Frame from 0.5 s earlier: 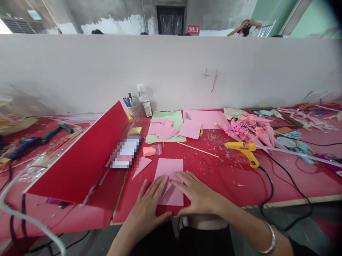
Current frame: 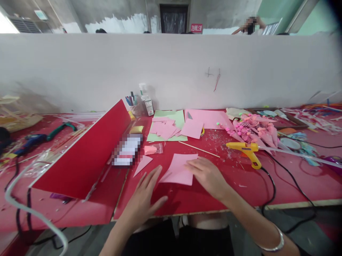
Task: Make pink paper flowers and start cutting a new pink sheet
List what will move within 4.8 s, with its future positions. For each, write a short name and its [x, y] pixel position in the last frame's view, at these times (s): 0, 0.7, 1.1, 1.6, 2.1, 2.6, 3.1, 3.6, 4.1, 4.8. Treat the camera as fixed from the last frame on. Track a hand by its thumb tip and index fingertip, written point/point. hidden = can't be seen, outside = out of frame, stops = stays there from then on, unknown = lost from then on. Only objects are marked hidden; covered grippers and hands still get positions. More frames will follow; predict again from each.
pink paper sheet: [180, 169] [197, 175] [195, 180] [194, 180] [192, 178] stops
left hand: [164, 195]/[162, 170] [164, 177]/[169, 165] [172, 181]/[182, 169] [187, 188]/[189, 171] [189, 187]/[187, 166] [190, 189]/[186, 164] [192, 192]/[186, 163] [191, 194]/[187, 166] [189, 197]/[185, 169] [187, 201]/[193, 181]
right hand: [195, 171]/[184, 168] [217, 186]/[201, 180] [210, 191]/[200, 192] [199, 180]/[202, 185] [191, 174]/[195, 177] [192, 172]/[196, 176] stops

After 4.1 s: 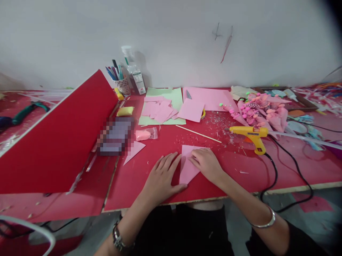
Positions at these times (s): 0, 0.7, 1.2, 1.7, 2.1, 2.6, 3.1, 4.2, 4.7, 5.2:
pink paper sheet: [189, 164] [190, 164] [192, 163] [192, 163] [192, 162] [193, 162] [192, 162] [186, 175] [185, 169] [185, 169]
left hand: [186, 185]/[182, 156] [183, 189]/[190, 169] [182, 192]/[190, 170] [181, 191]/[190, 169] [181, 190]/[190, 169] [182, 189]/[192, 180] [167, 202]/[179, 200] [177, 197]/[186, 183] [176, 188]/[174, 187] [173, 181]/[165, 189]
right hand: [190, 157]/[194, 161] [190, 157]/[193, 161] [194, 173]/[187, 170] [198, 190]/[189, 185] [215, 171]/[208, 165] [204, 181]/[194, 172] [203, 182]/[194, 170] [192, 201]/[187, 181] [191, 183]/[192, 183] [189, 177]/[193, 178]

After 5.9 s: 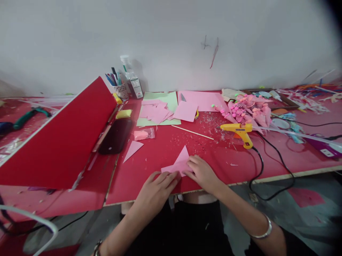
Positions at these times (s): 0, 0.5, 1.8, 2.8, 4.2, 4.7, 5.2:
pink paper sheet: [181, 163] [180, 165] [180, 166] [192, 158] stops
left hand: [168, 186]/[181, 177] [151, 194]/[164, 183] [150, 194]/[165, 183] [182, 166]/[182, 157] [183, 160]/[182, 149] stops
right hand: [183, 170]/[187, 171] [185, 170]/[181, 156] [188, 175]/[179, 157] [193, 145]/[189, 148] [194, 148]/[188, 149] [194, 151]/[192, 145] [200, 149]/[197, 145]

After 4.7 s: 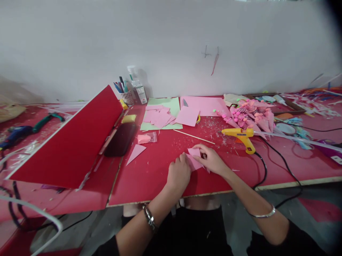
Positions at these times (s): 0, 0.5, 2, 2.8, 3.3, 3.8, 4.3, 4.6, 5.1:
pink paper sheet: [194, 163] [194, 163] [173, 171] [170, 172] [173, 172] [181, 180] [177, 170] stops
pink paper strip: [197, 154] [203, 155] [164, 112] [159, 111] stops
left hand: [185, 165]/[185, 154] [185, 165]/[185, 154] [165, 177]/[162, 158] [163, 184]/[170, 176] [172, 195]/[178, 175] [175, 198]/[178, 178] [166, 184]/[171, 181] [167, 177]/[166, 180] [165, 172]/[163, 178]
right hand: [195, 156]/[193, 149] [201, 153]/[198, 149] [166, 109]/[165, 108] [169, 188]/[165, 174] [184, 188]/[181, 185] [194, 181]/[187, 179] [190, 176]/[188, 178] [187, 169]/[191, 175] [187, 165]/[190, 172]

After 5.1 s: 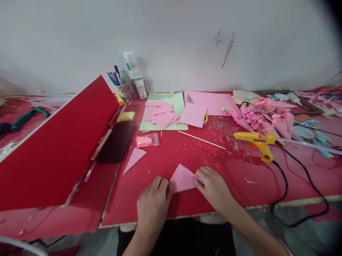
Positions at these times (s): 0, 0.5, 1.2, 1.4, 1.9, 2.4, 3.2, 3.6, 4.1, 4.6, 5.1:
pink paper sheet: [183, 179] [182, 180] [179, 181] [182, 179] [183, 180] [184, 180] [191, 191] [194, 195] [204, 201] [196, 204] [188, 191]
left hand: [170, 183]/[167, 190] [166, 185]/[174, 174] [163, 195]/[176, 177] [161, 193]/[176, 178] [163, 195]/[177, 177] [162, 196]/[176, 176] [192, 209]/[192, 202] [195, 216]/[193, 210] [165, 185]/[161, 191] [192, 195]/[179, 202] [173, 186]/[164, 205]
right hand: [195, 175]/[198, 183] [195, 174]/[197, 181] [188, 183]/[179, 178] [179, 202]/[166, 197] [199, 209]/[191, 188] [218, 198]/[209, 183] [194, 213]/[194, 202] [201, 208]/[202, 210] [217, 198]/[229, 208] [202, 192]/[204, 193] [221, 165]/[221, 171]

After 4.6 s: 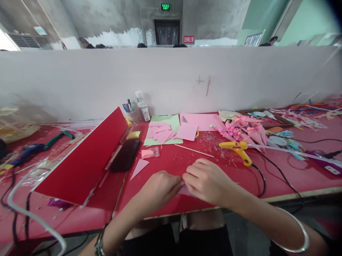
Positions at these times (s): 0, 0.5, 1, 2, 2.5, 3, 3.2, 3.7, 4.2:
pink paper sheet: [185, 190] [180, 183] [177, 157] [173, 147] [167, 150] [169, 147] [169, 146] [172, 145] [172, 147]
left hand: [182, 183]/[174, 192] [169, 177]/[163, 194] [169, 159]/[171, 166] [174, 155]/[169, 141] unknown
right hand: [188, 180]/[191, 183] [206, 165]/[207, 170] [184, 162]/[182, 161] [178, 148]/[180, 152] [177, 158]/[173, 149] [180, 147]/[181, 150] [178, 149]/[180, 153] [176, 152]/[175, 152] [176, 152]/[176, 154]

